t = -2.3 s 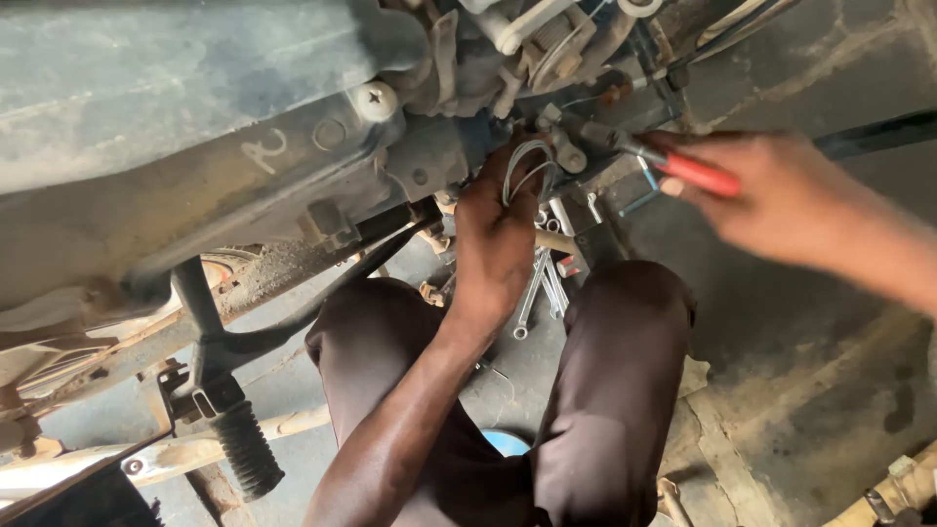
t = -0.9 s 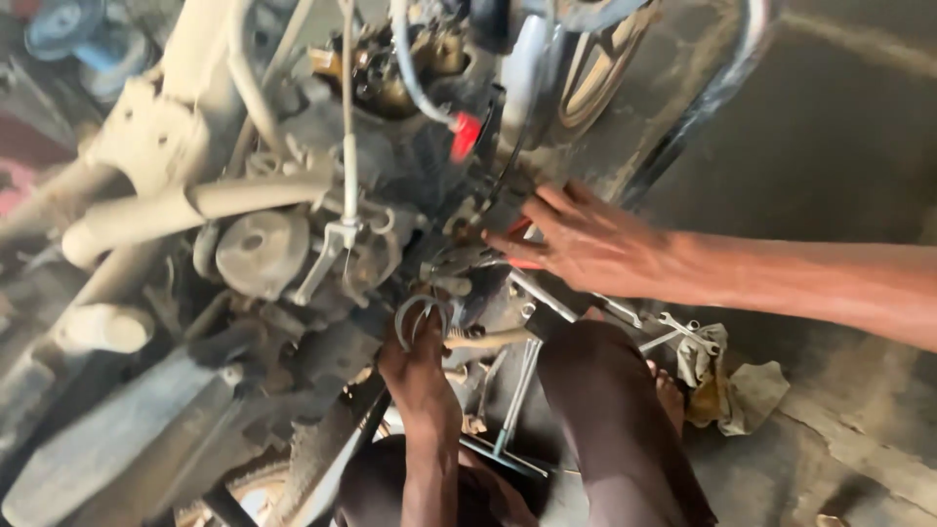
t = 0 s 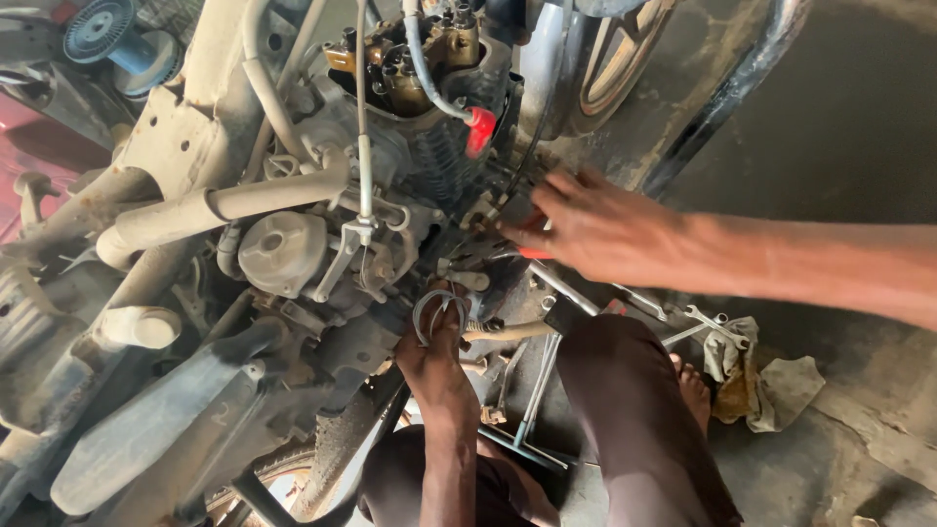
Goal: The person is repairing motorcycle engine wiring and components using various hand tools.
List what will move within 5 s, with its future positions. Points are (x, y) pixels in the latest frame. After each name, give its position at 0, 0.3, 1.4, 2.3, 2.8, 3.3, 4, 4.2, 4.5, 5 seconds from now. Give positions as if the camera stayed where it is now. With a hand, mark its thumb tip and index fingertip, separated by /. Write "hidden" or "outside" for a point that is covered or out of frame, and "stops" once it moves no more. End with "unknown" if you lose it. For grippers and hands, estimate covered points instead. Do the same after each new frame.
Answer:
red-handled pliers: (515, 246) (567, 257) (756, 390) hidden hidden hidden hidden hidden hidden hidden
coiled steel cable: (438, 315) (449, 316) (475, 302) (447, 319) (451, 315) (451, 311) (447, 313) (445, 311) stops
left hand: (449, 320)/(448, 288) (459, 328)/(451, 290) (487, 307)/(476, 278) (458, 327)/(452, 296) (457, 324)/(449, 290) (446, 325)/(436, 293) (450, 316)/(450, 291) (449, 316)/(450, 294) (450, 317)/(444, 291) (463, 311)/(462, 289)
right hand: (580, 233)/(501, 223) (615, 276)/(565, 243) (704, 245)/(702, 232) (461, 281)/(461, 275) (462, 275)/(462, 270) (457, 276)/(461, 272) (456, 270)/(470, 269) (451, 269)/(459, 266) (453, 269)/(459, 264) (462, 271)/(472, 268)

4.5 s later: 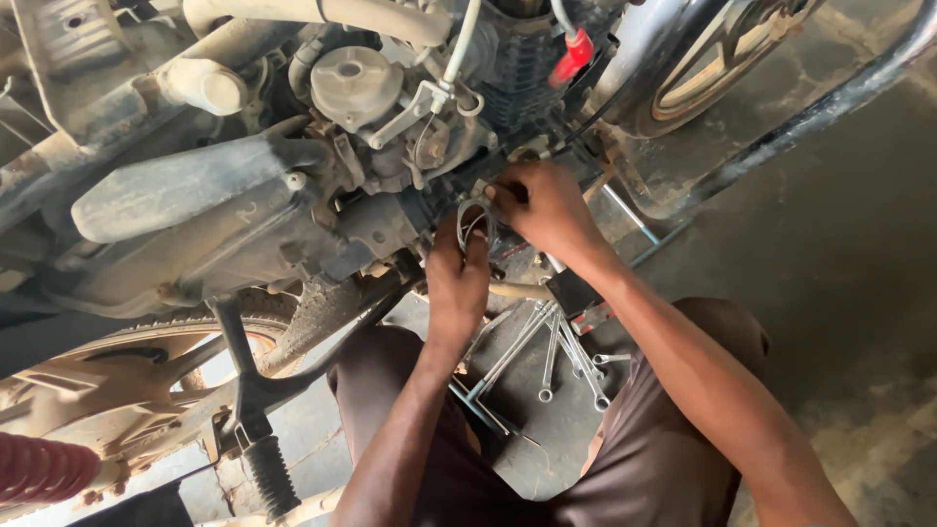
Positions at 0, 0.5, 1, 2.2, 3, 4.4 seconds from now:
coiled steel cable: (474, 222) (474, 223) (471, 220) (500, 146) (492, 130) (489, 133)
left hand: (475, 234)/(477, 209) (487, 235)/(493, 215) (484, 230)/(489, 217) (503, 166)/(495, 191) (497, 149)/(496, 184) (494, 151)/(493, 182)
right hand: (495, 190)/(502, 188) (502, 197)/(510, 199) (503, 197)/(508, 197) (515, 188)/(521, 184) (503, 180)/(508, 181) (504, 177)/(508, 179)

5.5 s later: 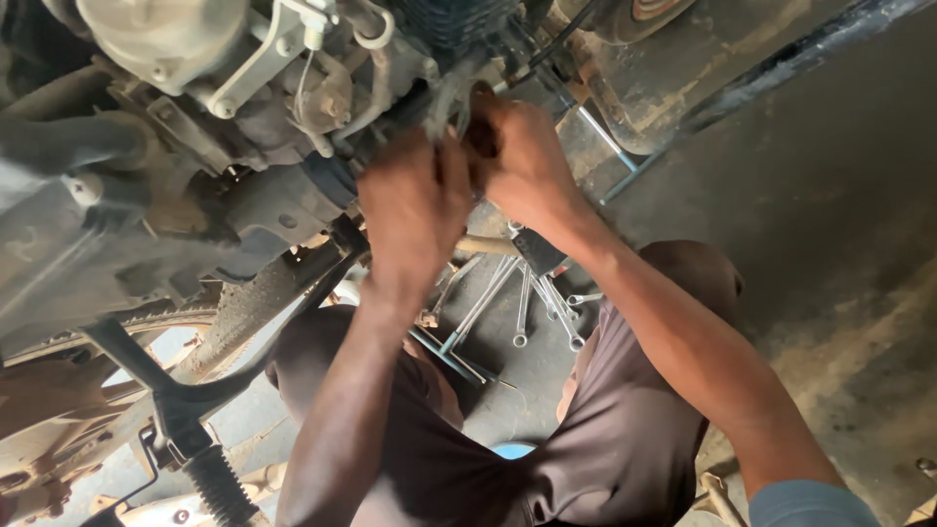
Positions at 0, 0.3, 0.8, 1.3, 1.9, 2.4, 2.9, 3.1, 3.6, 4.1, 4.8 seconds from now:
coiled steel cable: (452, 102) (444, 129) (418, 127) (425, 128) (424, 128) (465, 148) (459, 177) (444, 188) (423, 154) (434, 134) (419, 144)
left hand: (447, 139)/(435, 163) (431, 160)/(422, 176) (419, 149)/(437, 179) (421, 152)/(438, 187) (421, 156)/(438, 185) (447, 183)/(409, 152) (445, 183)/(421, 135) (427, 185)/(418, 144) (402, 161)/(423, 155) (426, 154)/(403, 130) (416, 159)/(405, 136)
right hand: (465, 142)/(477, 141) (462, 149)/(477, 149) (455, 144)/(454, 140) (456, 147)/(460, 139) (469, 134)/(468, 128) (483, 133)/(467, 114) (457, 210)/(464, 191) (463, 248)/(491, 214) (531, 91)/(514, 82) (474, 130)/(473, 122) (466, 131)/(439, 101)

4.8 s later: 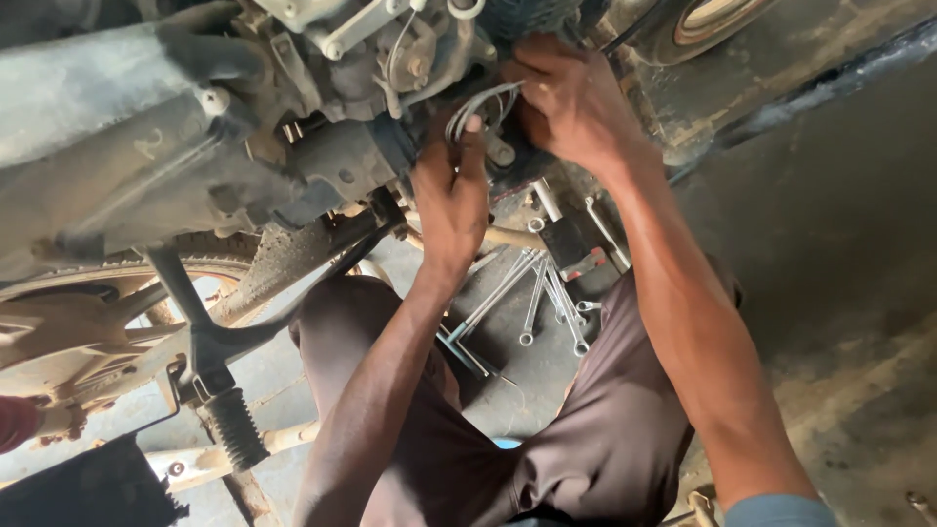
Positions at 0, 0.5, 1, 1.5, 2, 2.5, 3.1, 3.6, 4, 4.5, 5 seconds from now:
coiled steel cable: (483, 110) (511, 148) (487, 132) (481, 120) (494, 106) (526, 124) (562, 148) (535, 141) (537, 139) (508, 97) (509, 97)
left hand: (479, 122)/(470, 101) (488, 175)/(491, 147) (485, 156)/(489, 147) (476, 139)/(485, 134) (487, 128)/(497, 132) (521, 139)/(536, 138) (546, 177)/(546, 148) (521, 148)/(510, 131) (531, 146)/(525, 130) (487, 98)/(498, 99) (488, 96)/(505, 103)
right hand: (525, 109)/(508, 74) (504, 103)/(516, 83) (533, 102)/(515, 77) (508, 114)/(502, 79) (509, 142)/(528, 140) (514, 134)/(529, 129) (534, 150)/(527, 130) (559, 164)/(565, 155) (494, 141)/(497, 112) (510, 141)/(515, 132) (521, 131)/(535, 122)

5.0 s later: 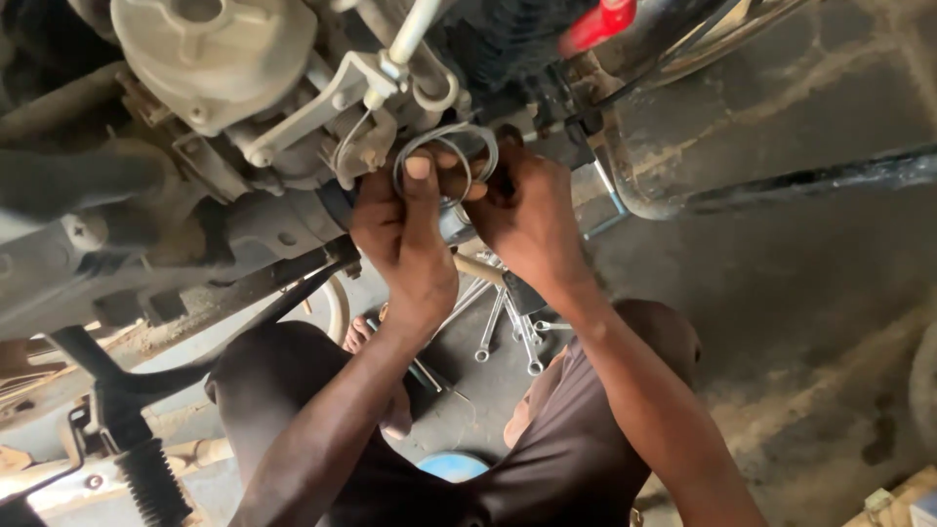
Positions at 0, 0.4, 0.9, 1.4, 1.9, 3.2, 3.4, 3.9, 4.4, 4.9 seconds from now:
coiled steel cable: (447, 161) (436, 163) (442, 178) (441, 173) hidden hidden (463, 243) (470, 254) (454, 250) (442, 179)
left hand: (420, 163)/(444, 164) (412, 171)/(437, 167) (418, 191)/(442, 182) (411, 180)/(441, 189) (509, 219)/(485, 253) (422, 214)/(400, 178) (429, 214)/(394, 180) (424, 206)/(390, 173) (423, 209)/(399, 170) (401, 203)/(414, 190)
right hand: (466, 184)/(482, 176) (516, 153)/(514, 148) (586, 91)/(561, 129) (599, 80)/(574, 118) (596, 77)/(569, 116) (447, 236)/(475, 248) (464, 234)/(513, 274) (460, 262)/(486, 274) (440, 260)/(471, 277) (564, 167)/(526, 186)

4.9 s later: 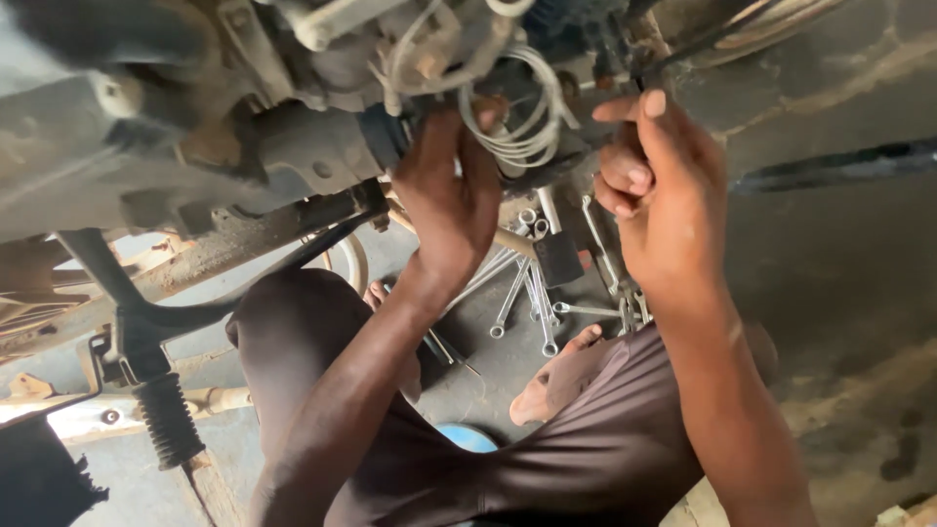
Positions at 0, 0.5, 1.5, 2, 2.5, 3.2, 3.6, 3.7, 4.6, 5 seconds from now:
coiled steel cable: (515, 108) (512, 96) (525, 100) (574, 171) (551, 177) (436, 58) (488, 49) (507, 52) (532, 88) (549, 113)
left hand: (468, 129)/(484, 117) (493, 95)/(500, 108) (518, 106)/(525, 119) (513, 178)/(531, 126) (515, 171)/(513, 136) (412, 63)/(427, 64) (460, 76)/(474, 69) (483, 66)/(497, 66) (519, 70)/(527, 100) (538, 96)/(539, 117)
right hand: (660, 98)/(611, 119) (540, 161)/(534, 171) (498, 180)/(501, 161) (627, 188)/(625, 166) (697, 141)/(686, 135) (551, 187)/(572, 179) (487, 132)/(542, 114) (493, 128)/(550, 101) (505, 110)/(542, 115) (493, 98)/(532, 104)

